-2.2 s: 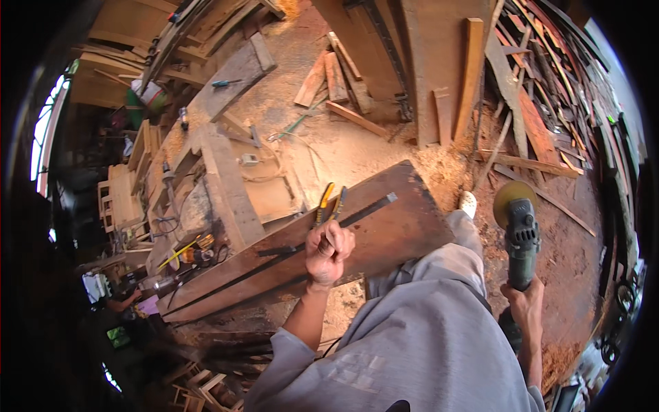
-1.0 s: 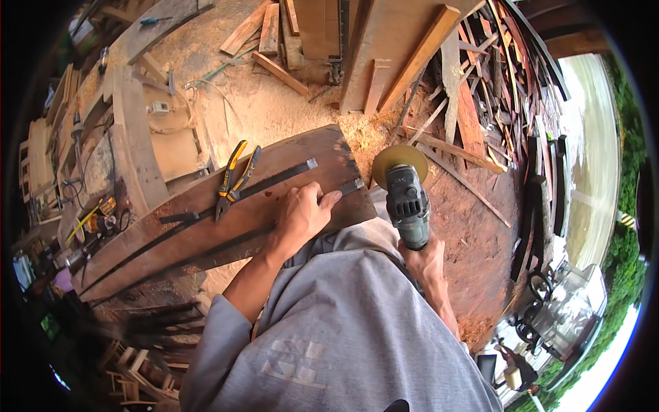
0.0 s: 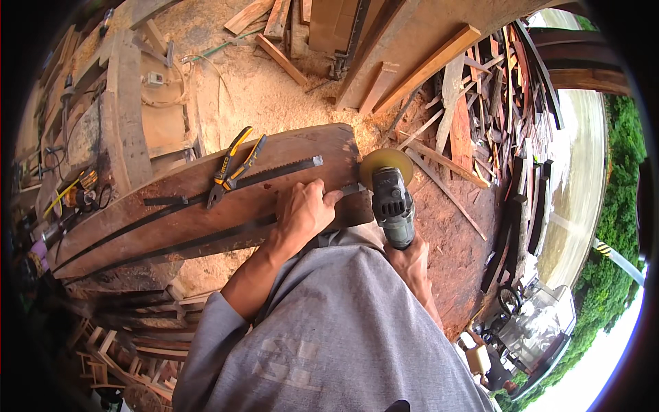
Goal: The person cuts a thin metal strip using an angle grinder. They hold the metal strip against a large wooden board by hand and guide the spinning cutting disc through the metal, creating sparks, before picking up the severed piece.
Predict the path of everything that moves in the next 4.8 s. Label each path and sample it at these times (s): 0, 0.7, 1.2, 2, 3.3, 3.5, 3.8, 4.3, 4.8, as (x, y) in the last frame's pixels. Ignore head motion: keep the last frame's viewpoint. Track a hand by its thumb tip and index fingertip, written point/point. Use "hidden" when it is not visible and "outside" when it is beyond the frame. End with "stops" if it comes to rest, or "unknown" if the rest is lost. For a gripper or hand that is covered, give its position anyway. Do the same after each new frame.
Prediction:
angle grinder with yellow disc: (391, 202) (390, 202) (388, 204) (389, 204) (391, 204) (392, 205) (391, 205) (392, 206) (416, 207)
right hand: (391, 238)/(397, 230) (390, 236)/(396, 227) (390, 238)/(393, 230) (390, 237)/(395, 230) (391, 240)/(397, 233) (391, 239)/(395, 233) (388, 241)/(394, 232) (389, 242)/(394, 233) (404, 246)/(408, 244)

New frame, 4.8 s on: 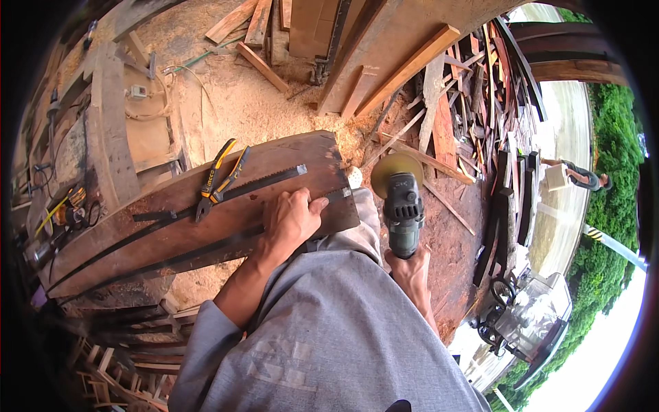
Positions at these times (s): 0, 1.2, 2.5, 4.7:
angle grinder with yellow disc: (402, 208) (376, 208) stops
right hand: (392, 247)/(396, 245) (380, 242)/(383, 233) stops

